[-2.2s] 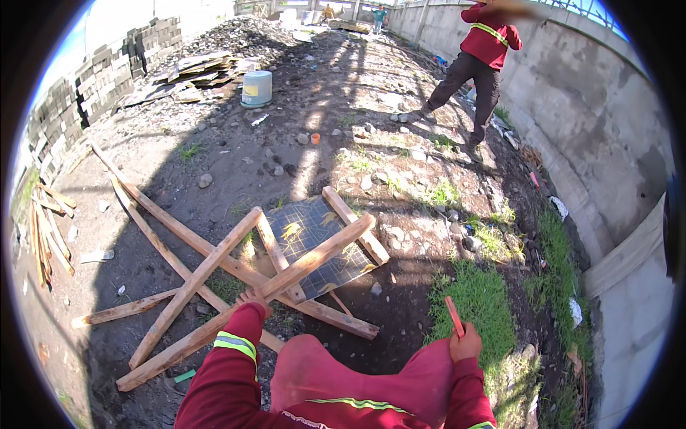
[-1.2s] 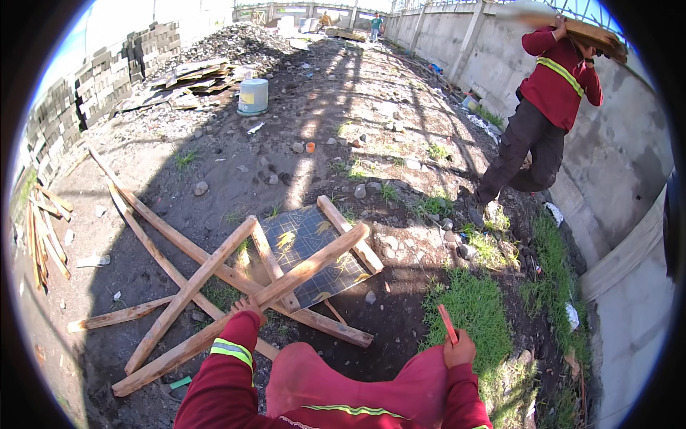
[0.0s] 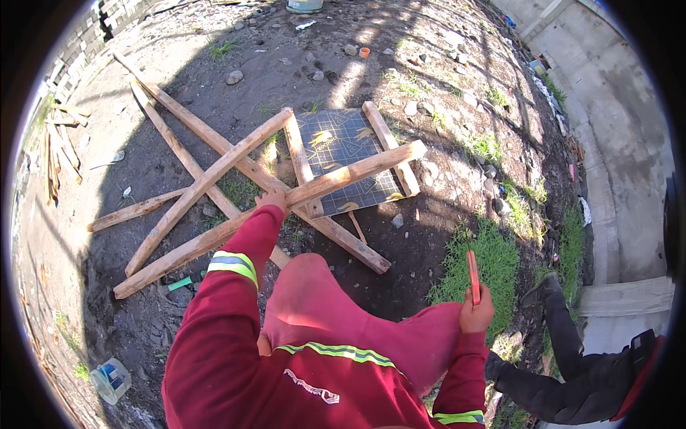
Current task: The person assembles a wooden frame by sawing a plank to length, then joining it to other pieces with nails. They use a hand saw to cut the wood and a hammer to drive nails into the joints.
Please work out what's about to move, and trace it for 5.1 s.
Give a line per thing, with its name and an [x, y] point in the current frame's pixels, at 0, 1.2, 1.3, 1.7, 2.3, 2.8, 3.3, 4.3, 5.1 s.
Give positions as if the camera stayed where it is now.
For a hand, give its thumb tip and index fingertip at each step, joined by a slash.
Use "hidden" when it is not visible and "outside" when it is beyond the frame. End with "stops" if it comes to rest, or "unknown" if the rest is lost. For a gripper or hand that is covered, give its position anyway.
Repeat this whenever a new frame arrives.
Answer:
hand saw with orange-red handle: [472, 263] [350, 203] [354, 210] [347, 200] [369, 239] [374, 240] [367, 230] [351, 204] [348, 194]
left hand: [288, 211]/[278, 193] [328, 183]/[314, 186] [328, 183]/[314, 186] [329, 183]/[314, 186] [329, 184]/[315, 185] [329, 185]/[315, 185] [330, 185]/[316, 186] [331, 199]/[316, 187] [332, 198]/[317, 186]
right hand: [469, 291]/[477, 282] [366, 247]/[369, 223] [372, 256]/[376, 229] [365, 246]/[370, 223] [382, 270]/[385, 245] [385, 272]/[388, 246] [385, 266]/[387, 240] [369, 246]/[373, 226] [365, 232]/[368, 212]

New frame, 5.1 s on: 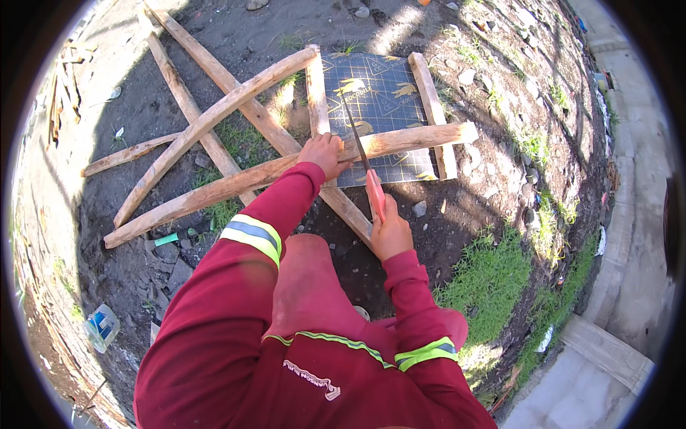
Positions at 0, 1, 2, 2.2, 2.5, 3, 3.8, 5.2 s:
hand saw with orange-red handle: [369, 169] [366, 162] [372, 184] [387, 232] [378, 200] [384, 225] [366, 157] [363, 154]
right hand: [378, 222]/[388, 198] [376, 213]/[385, 192] [382, 238]/[392, 216] [393, 281]/[404, 255] [385, 251]/[396, 228] [391, 271]/[403, 248] [375, 208]/[385, 188] [373, 201]/[381, 184]

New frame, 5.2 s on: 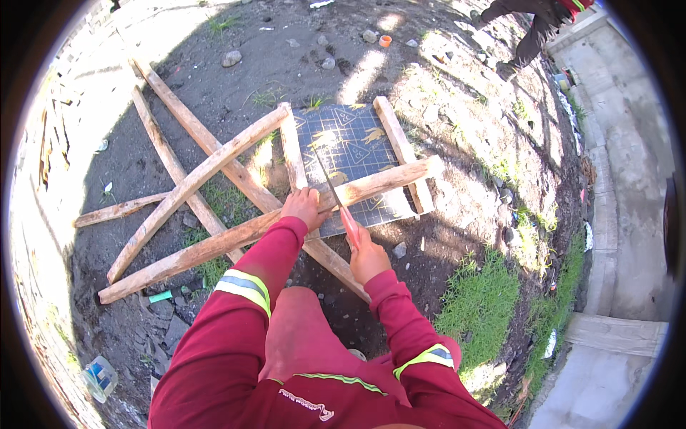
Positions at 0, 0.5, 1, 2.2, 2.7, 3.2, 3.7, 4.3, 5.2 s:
hand saw with orange-red handle: [341, 207] [438, 229] [420, 204] [412, 200] [418, 205] [423, 211] [430, 214] [424, 209] [435, 221]
left hand: [328, 213]/[313, 198] [325, 218]/[312, 184] [295, 299]/[276, 272] [293, 309]/[281, 282] [299, 310]/[286, 283] [300, 310]/[288, 283] [300, 309]/[285, 282] [298, 309]/[283, 283] [316, 314]/[305, 285]
right hand: [354, 250]/[360, 233] [427, 275]/[436, 259] [404, 236]/[412, 223] [395, 228]/[400, 220] [400, 233]/[406, 224] [404, 240]/[410, 229] [414, 242]/[420, 233] [408, 240]/[416, 228] [418, 254]/[426, 244]

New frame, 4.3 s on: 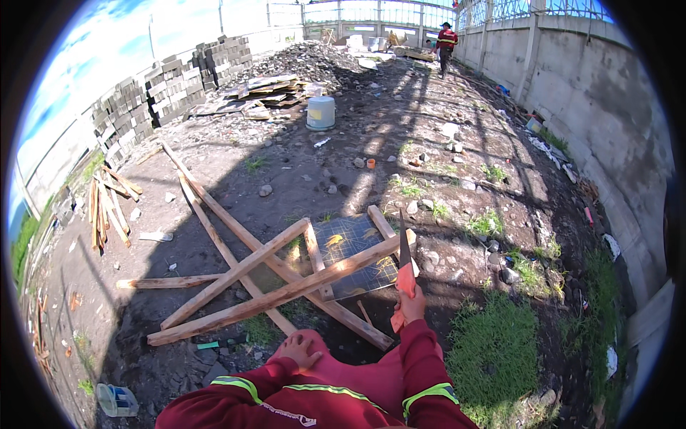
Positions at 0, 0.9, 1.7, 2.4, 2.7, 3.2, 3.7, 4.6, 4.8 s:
hand saw with orange-red handle: [405, 265] [413, 269] [373, 290] [362, 292] [367, 299] [362, 294] [351, 280] [349, 280] [365, 308]
left hand: [321, 355]/[310, 339] [336, 359]/[328, 341] [322, 300]/[311, 282] [337, 287]/[323, 278] stops
right hand: [399, 290]/[405, 282] [407, 296]/[413, 289] [386, 316]/[390, 301] [377, 320]/[381, 307] [375, 320]/[379, 306] [373, 319]/[377, 306] [369, 314]/[373, 303] [367, 315]/[370, 304] [376, 334]/[381, 319]

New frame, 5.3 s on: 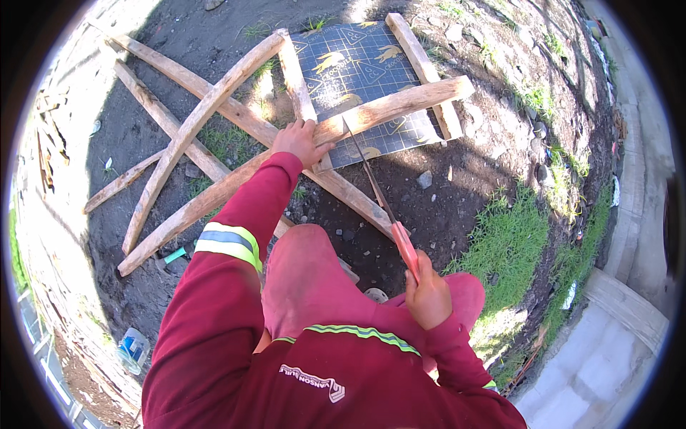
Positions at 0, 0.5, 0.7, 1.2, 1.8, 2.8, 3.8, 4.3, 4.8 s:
hand saw with orange-red handle: [392, 219] [396, 223] [353, 133] [354, 133] [389, 207] [398, 228] [397, 223] [390, 207] [379, 180]
right hand: [399, 251]/[409, 227] [404, 257]/[413, 234] [378, 196]/[386, 178] [377, 195]/[385, 180] [400, 252]/[410, 230] [406, 265]/[415, 241] [403, 259]/[413, 237] [399, 245]/[409, 221] [392, 226]/[400, 208]

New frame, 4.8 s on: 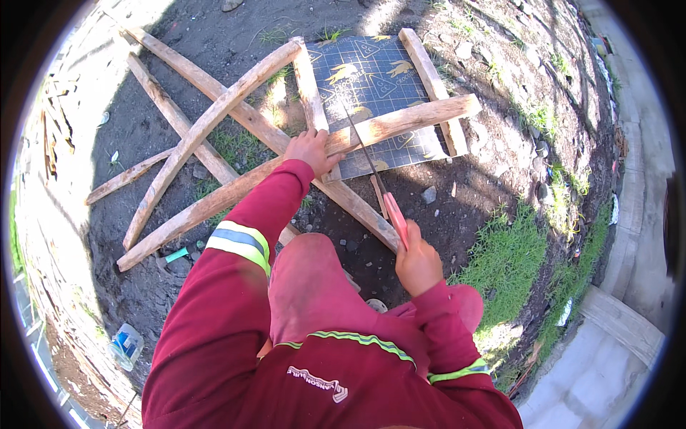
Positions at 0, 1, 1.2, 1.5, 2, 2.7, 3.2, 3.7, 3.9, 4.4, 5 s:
hand saw with orange-red handle: [386, 193] [372, 163] [364, 145] [398, 224] [398, 225] [369, 160] [363, 150] [364, 147] [398, 233] [401, 241] [379, 181]
right hand: [396, 238]/[405, 221] [388, 219]/[398, 204] [374, 191]/[382, 180] [403, 259]/[415, 235] [405, 266]/[417, 247] [384, 219]/[393, 204] [381, 207]/[389, 195] [380, 204]/[388, 193] [403, 268]/[414, 248] [405, 276]/[416, 254] [391, 230]/[400, 214]

